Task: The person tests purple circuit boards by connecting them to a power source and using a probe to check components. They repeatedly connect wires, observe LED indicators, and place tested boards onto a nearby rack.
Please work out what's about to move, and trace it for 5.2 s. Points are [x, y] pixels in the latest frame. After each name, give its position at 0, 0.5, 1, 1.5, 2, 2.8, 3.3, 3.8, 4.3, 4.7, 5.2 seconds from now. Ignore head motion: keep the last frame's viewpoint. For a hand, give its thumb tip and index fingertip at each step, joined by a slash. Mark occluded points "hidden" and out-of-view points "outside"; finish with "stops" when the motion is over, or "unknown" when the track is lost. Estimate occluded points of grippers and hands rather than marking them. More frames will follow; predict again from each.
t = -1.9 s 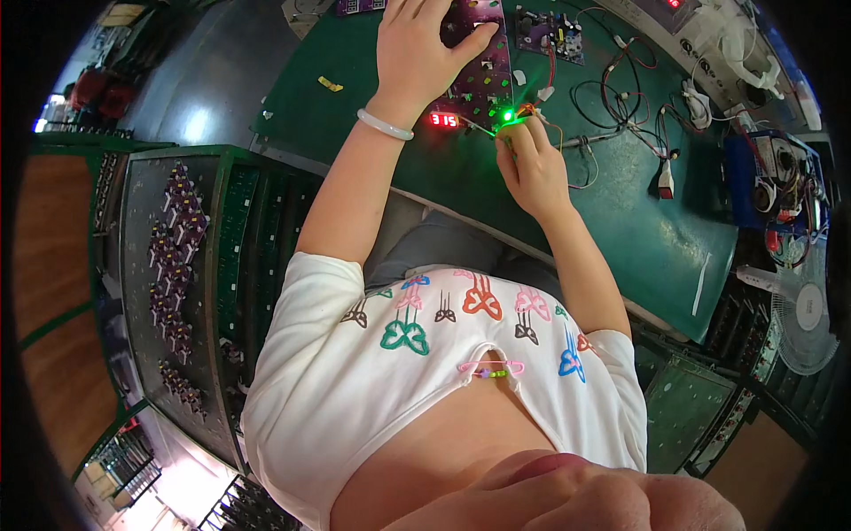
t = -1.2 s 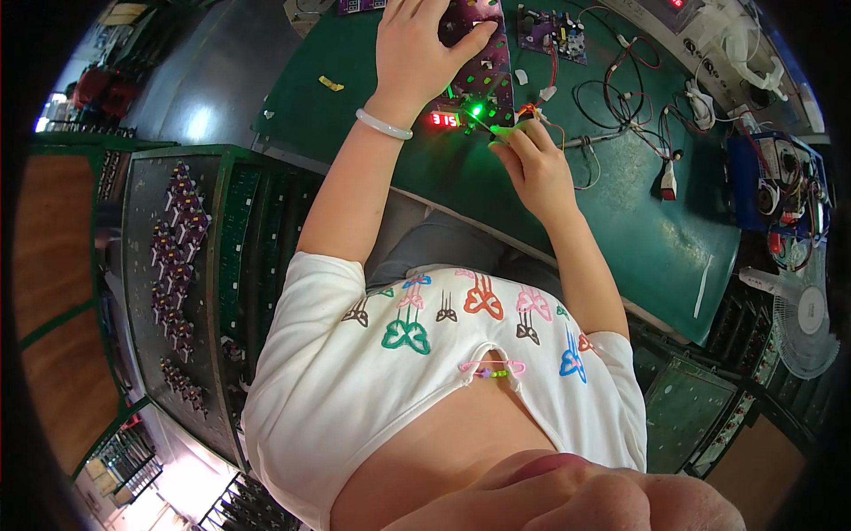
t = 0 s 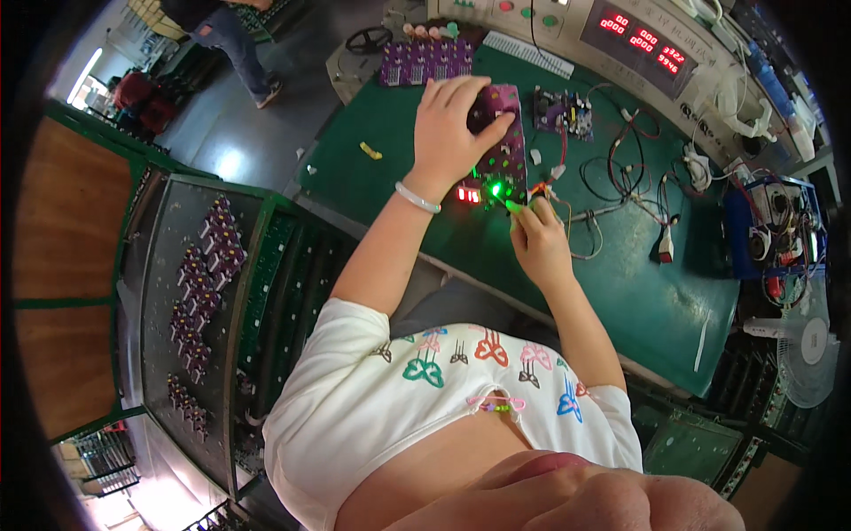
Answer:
small orange-handled screwdriver: [507, 204] [506, 206] [505, 206] [506, 205] [505, 206] [505, 206] [507, 205] [506, 205] [505, 203] [504, 202] [516, 219]
right hand: [515, 221]/[516, 213] [513, 223]/[517, 217] [513, 224]/[515, 215] [513, 225]/[515, 216] [513, 224]/[516, 216] [515, 225]/[514, 215] [516, 225]/[516, 216] [514, 227]/[516, 216] [513, 226]/[515, 215] [513, 223]/[513, 213] [530, 237]/[530, 222]

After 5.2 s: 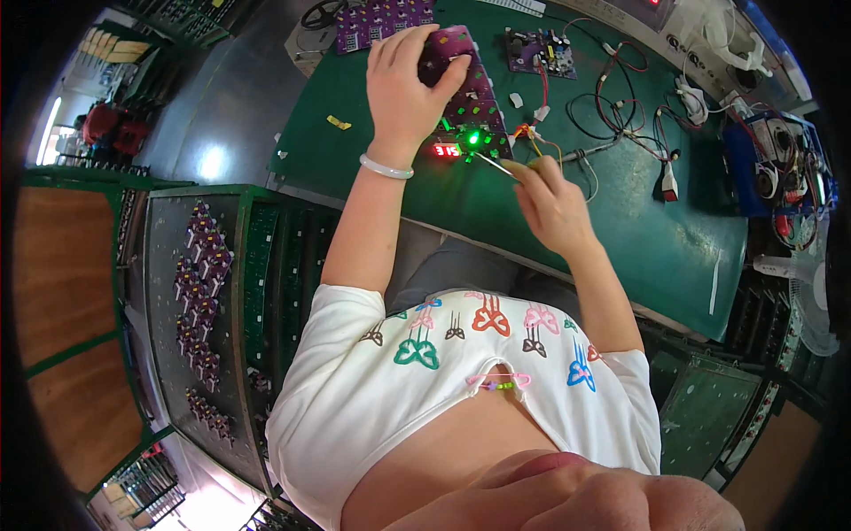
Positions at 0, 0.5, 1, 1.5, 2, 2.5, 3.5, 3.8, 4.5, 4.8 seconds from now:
purple circuit board with LED display: [464, 100] [447, 113] [441, 147] [423, 148] [427, 151] [428, 151] [436, 162] [438, 164] stops
small orange-handled screwdriver: [503, 169] [597, 176] [659, 187] [465, 229] [475, 221] [479, 218] [453, 130] [449, 119] [450, 113] [434, 118]
orange and yellow wire lead with white plug: [528, 131] [528, 131] [528, 131] [500, 161] [467, 198] [467, 193] [518, 183] stops
red power cable with white plug: [545, 92] [545, 92] [545, 92] [545, 92] [545, 92] [545, 92] [545, 118] [535, 112] [533, 112] [525, 110]
left hand: [467, 59]/[440, 29] [437, 76]/[416, 41] [415, 138]/[406, 73] [383, 159]/[381, 89] [393, 167]/[391, 93] [401, 162]/[403, 90] [429, 181]/[404, 121] [432, 188]/[409, 126] [440, 183]/[415, 137] [442, 178]/[414, 134]
right hand: [521, 186]/[518, 171] [673, 194]/[681, 179] [659, 187]/[664, 175] [479, 209]/[464, 201] [478, 195]/[467, 188] [483, 192]/[474, 186] [454, 139]/[436, 128] [441, 133]/[437, 124] [439, 140]/[432, 130] [431, 140]/[414, 127]

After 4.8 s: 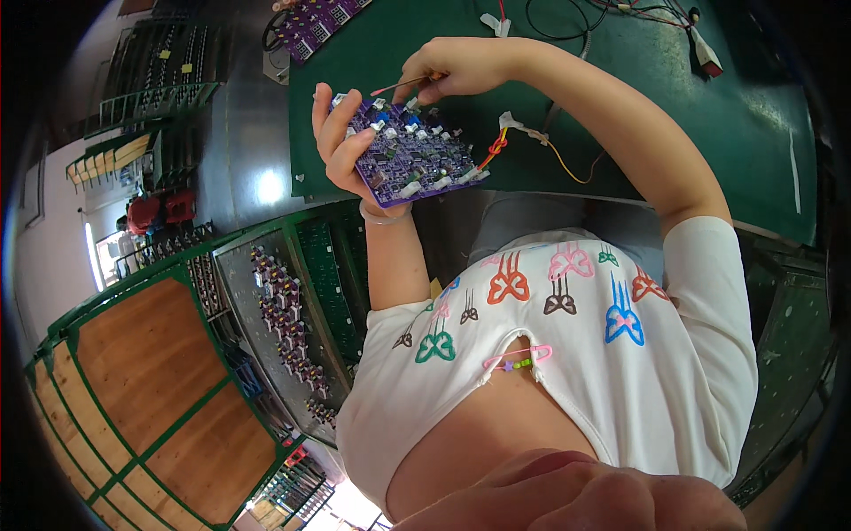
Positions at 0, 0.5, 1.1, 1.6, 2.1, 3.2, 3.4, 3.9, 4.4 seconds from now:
purple circuit board with LED display: [410, 151] [420, 116] [429, 53] [445, 50] [446, 43] [442, 44] [440, 43] [408, 54] [408, 60]
small orange-handled screwdriver: [410, 82] [544, 22] [702, 55] [647, 72] [554, 112] [528, 97] [526, 92] [516, 124] [503, 110]
red power cable with white plug: [501, 28] [486, 7] stops
left hand: [420, 159]/[368, 129] [399, 110]/[347, 67] [389, 13]/outside [413, 1]/outside outside [405, 2]/outside [402, 2]/outside [360, 42]/[339, 11] [347, 48]/[342, 8]
right hand: [418, 106]/[396, 101] [536, 32]/[528, 18] [692, 51]/[690, 41] [709, 59]/[702, 16] [496, 70]/[471, 57] [503, 73]/[480, 57] [502, 70]/[478, 55] [502, 88]/[468, 80] [478, 87]/[485, 80]

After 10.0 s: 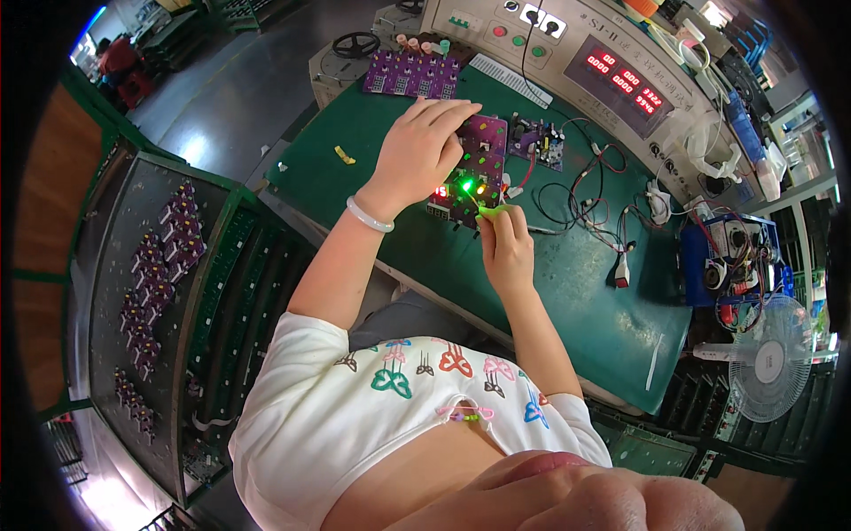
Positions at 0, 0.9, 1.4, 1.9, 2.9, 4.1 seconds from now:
purple circuit board with LED display: [472, 170] [463, 179] [452, 188] [453, 203] [452, 211] [446, 213]
small orange-handled screwdriver: [479, 206] [639, 266] [620, 270] [458, 257] [468, 254] [464, 155]
orange and yellow wire lead with white plug: hidden [505, 209] [505, 209] [462, 242] [466, 238] [542, 198]
red power cable with white plug: [529, 174] [529, 174] [529, 174] [529, 174] [529, 174] [554, 191]
left hand: [450, 133]/[477, 106] [475, 151]/[471, 114] [463, 159]/[455, 120] [458, 196]/[463, 142] [458, 222]/[467, 161] [433, 240]/[442, 170]
right hand: [480, 220]/[486, 216] [632, 263]/[637, 257] [609, 270]/[614, 264] [476, 247]/[463, 235] [467, 238]/[469, 233] [445, 172]/[442, 161]

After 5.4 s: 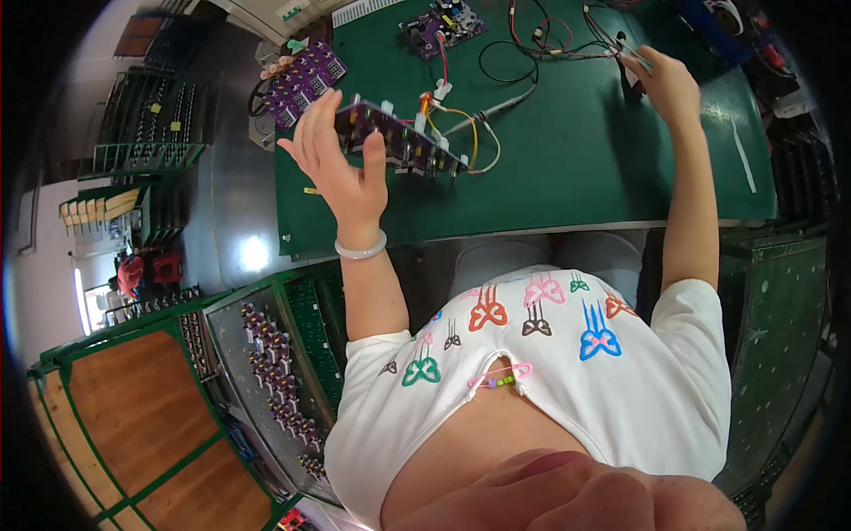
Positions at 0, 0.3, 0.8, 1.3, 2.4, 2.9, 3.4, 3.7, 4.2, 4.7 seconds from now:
purple circuit board with LED display: [396, 141] [399, 127] [390, 128] [406, 122] [402, 127] stops
small orange-handled screwdriver: [634, 56] [629, 72] [544, 99] [561, 65] [451, 148] [455, 145] [436, 121] [442, 117] [457, 115] [456, 115]
gray test probe: [492, 110] [492, 110] [492, 110] [531, 79] stops
left hand: [386, 130]/[339, 93] [370, 108]/[338, 77] [349, 113]/[331, 80] [375, 102]/[356, 65] [327, 114]/[373, 81] [329, 112]/[372, 83] [327, 115]/[371, 83] [327, 115]/[370, 83] [342, 109]/[376, 80] [346, 111]/[377, 80]
right hand: [623, 57]/[633, 56] [622, 86]/[614, 57] [532, 105]/[523, 82] [556, 72]/[554, 62] [443, 130]/[460, 124] [447, 131]/[459, 120] [458, 127]/[455, 114] [458, 130]/[457, 116] [464, 123]/[462, 112] [463, 125]/[461, 113]

